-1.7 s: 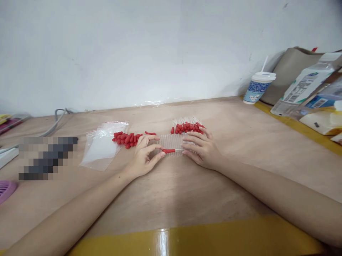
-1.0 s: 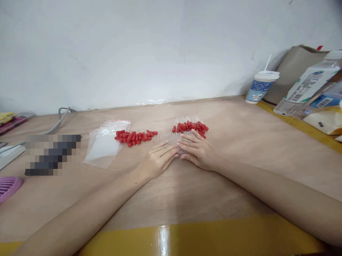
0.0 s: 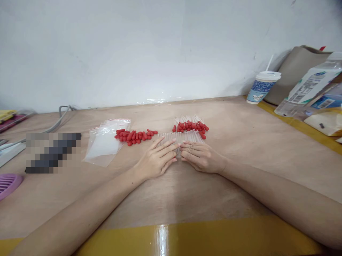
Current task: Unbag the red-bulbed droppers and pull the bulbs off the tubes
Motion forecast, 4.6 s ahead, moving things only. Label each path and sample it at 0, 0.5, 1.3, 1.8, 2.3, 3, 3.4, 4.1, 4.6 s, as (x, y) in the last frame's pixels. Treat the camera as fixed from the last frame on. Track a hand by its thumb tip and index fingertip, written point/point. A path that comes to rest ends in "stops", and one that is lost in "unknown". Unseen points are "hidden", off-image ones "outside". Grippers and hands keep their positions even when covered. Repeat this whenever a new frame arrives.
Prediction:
red rubber dropper bulb: hidden (171, 161) (125, 117) (121, 131) hidden hidden hidden hidden hidden
clear dropper tube: (179, 158) (180, 158) (186, 136) hidden hidden hidden hidden hidden hidden
red rubber dropper bulb: (174, 129) (174, 129) (174, 129) (174, 129) (174, 129) (177, 123) (175, 131) (169, 151) (170, 153)
clear dropper tube: hidden hidden hidden hidden hidden hidden (177, 118) (180, 151) (179, 152)
left hand: (175, 159)/(177, 157) (173, 161)/(173, 159) (126, 121)/(124, 116) (131, 131)/(126, 131) (127, 127)/(125, 129) (187, 123)/(177, 128) (179, 122)/(174, 130) (166, 154)/(164, 150) (175, 159)/(175, 145)
right hand: (183, 160)/(181, 157) (187, 160)/(183, 157) (189, 136)/(187, 137) (178, 151)/(181, 143) (182, 150)/(184, 146) (189, 147)/(191, 147) (189, 147)/(191, 146) (185, 153)/(183, 148) (182, 153)/(181, 152)

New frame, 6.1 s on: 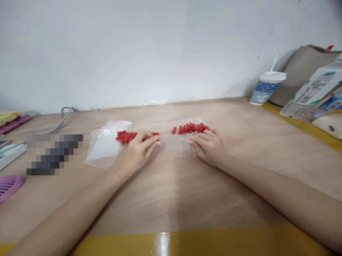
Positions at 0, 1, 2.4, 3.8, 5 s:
red rubber dropper bulb: (159, 143) (114, 131) hidden hidden hidden
red rubber dropper bulb: (174, 131) (174, 131) (164, 138) hidden hidden
clear dropper tube: (176, 123) (176, 123) (175, 132) hidden (182, 156)
left hand: (158, 143)/(161, 138) (126, 131)/(124, 132) (163, 140)/(161, 139) (178, 160)/(183, 155) (169, 158)/(173, 156)
right hand: (191, 142)/(190, 139) (179, 154)/(183, 145) (195, 146)/(191, 134) (184, 158)/(180, 158) (192, 156)/(189, 156)

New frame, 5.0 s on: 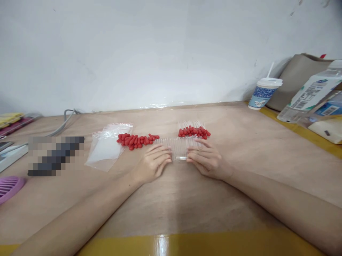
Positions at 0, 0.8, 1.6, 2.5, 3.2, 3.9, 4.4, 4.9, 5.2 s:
clear dropper tube: (182, 159) (185, 142) hidden hidden hidden hidden hidden hidden hidden
red rubber dropper bulb: hidden hidden (181, 133) (183, 131) (166, 152) hidden hidden hidden hidden
clear dropper tube: hidden hidden hidden hidden (179, 149) (179, 159) (180, 163) stops
left hand: (169, 160)/(173, 158) (125, 128)/(121, 125) (131, 128)/(128, 130) (186, 133)/(179, 133) (163, 155)/(163, 154) (176, 164)/(178, 157) (176, 167)/(178, 164) (173, 169)/(175, 167) (171, 169)/(174, 168)
right hand: (192, 159)/(189, 159) (188, 144)/(186, 145) (181, 158)/(183, 147) (192, 148)/(193, 149) (188, 158)/(184, 142) (185, 159)/(182, 158) (183, 164)/(182, 165) (184, 168)/(183, 167) (186, 167)/(183, 166)

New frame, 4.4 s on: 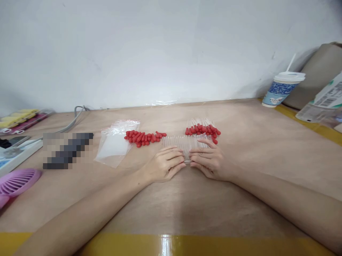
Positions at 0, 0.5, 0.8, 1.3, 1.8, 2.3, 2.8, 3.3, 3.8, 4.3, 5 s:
red rubber dropper bulb: hidden hidden hidden (178, 164) (143, 125) (142, 136) hidden hidden hidden hidden hidden
clear dropper tube: (188, 162) (187, 164) (187, 164) (187, 164) (197, 139) (198, 143) hidden hidden hidden hidden hidden
red rubber dropper bulb: hidden hidden hidden hidden hidden hidden (188, 131) (187, 130) (186, 129) (177, 125) (177, 155)
clear dropper tube: hidden hidden hidden hidden hidden hidden hidden hidden hidden (180, 116) (186, 155)
left hand: (184, 166)/(186, 163) (182, 168)/(184, 166) (179, 168)/(183, 167) (177, 167)/(181, 166) (142, 129)/(147, 123) (148, 136)/(146, 135) (154, 137)/(152, 131) (189, 133)/(183, 134) (189, 131)/(183, 133) (176, 128)/(175, 130) (174, 159)/(174, 156)
right hand: (192, 163)/(191, 164) (193, 167)/(192, 166) (195, 166)/(192, 165) (198, 165)/(193, 166) (200, 143)/(196, 140) (199, 142)/(197, 142) (189, 158)/(192, 144) (200, 148)/(201, 145) (199, 147)/(200, 145) (202, 145)/(200, 138) (191, 157)/(189, 154)

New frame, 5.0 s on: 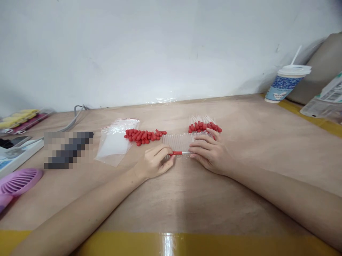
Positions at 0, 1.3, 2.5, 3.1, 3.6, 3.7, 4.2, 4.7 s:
red rubber dropper bulb: (177, 153) hidden (173, 155) (128, 117) (134, 121) (134, 122) hidden hidden
clear dropper tube: (186, 153) (187, 160) (195, 146) (198, 135) (195, 144) (194, 144) hidden hidden
left hand: (174, 157)/(174, 154) (183, 162)/(186, 160) (170, 157)/(173, 154) (128, 120)/(126, 114) (133, 124)/(130, 122) (133, 124)/(130, 123) (156, 131)/(153, 130) (162, 132)/(159, 130)
right hand: (192, 155)/(189, 152) (191, 160)/(192, 162) (204, 148)/(204, 149) (203, 136)/(200, 138) (199, 165)/(194, 145) (198, 162)/(194, 145) (198, 163)/(195, 141) (205, 137)/(202, 132)

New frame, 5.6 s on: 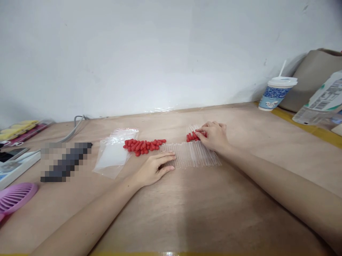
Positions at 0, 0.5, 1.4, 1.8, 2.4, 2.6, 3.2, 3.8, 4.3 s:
red rubber dropper bulb: (203, 134) (199, 144) (189, 170) (191, 170) (214, 147) (223, 139) (221, 144) stops
clear dropper tube: hidden (186, 144) (182, 170) (183, 170) (170, 156) (163, 147) (164, 151) hidden hidden
left hand: (174, 168)/(178, 159) (171, 161)/(176, 149) (180, 171)/(182, 170) (178, 173)/(181, 171) (164, 160)/(167, 159) (157, 154)/(162, 149) (161, 155)/(165, 153) (171, 166)/(168, 155) (166, 165)/(170, 156)
right hand: (197, 131)/(197, 133) (206, 145)/(200, 142) (190, 169)/(187, 166) (193, 170)/(190, 168) (216, 150)/(212, 145) (222, 141)/(223, 137) (219, 145)/(220, 145) (217, 136)/(220, 138) (216, 135)/(217, 139)

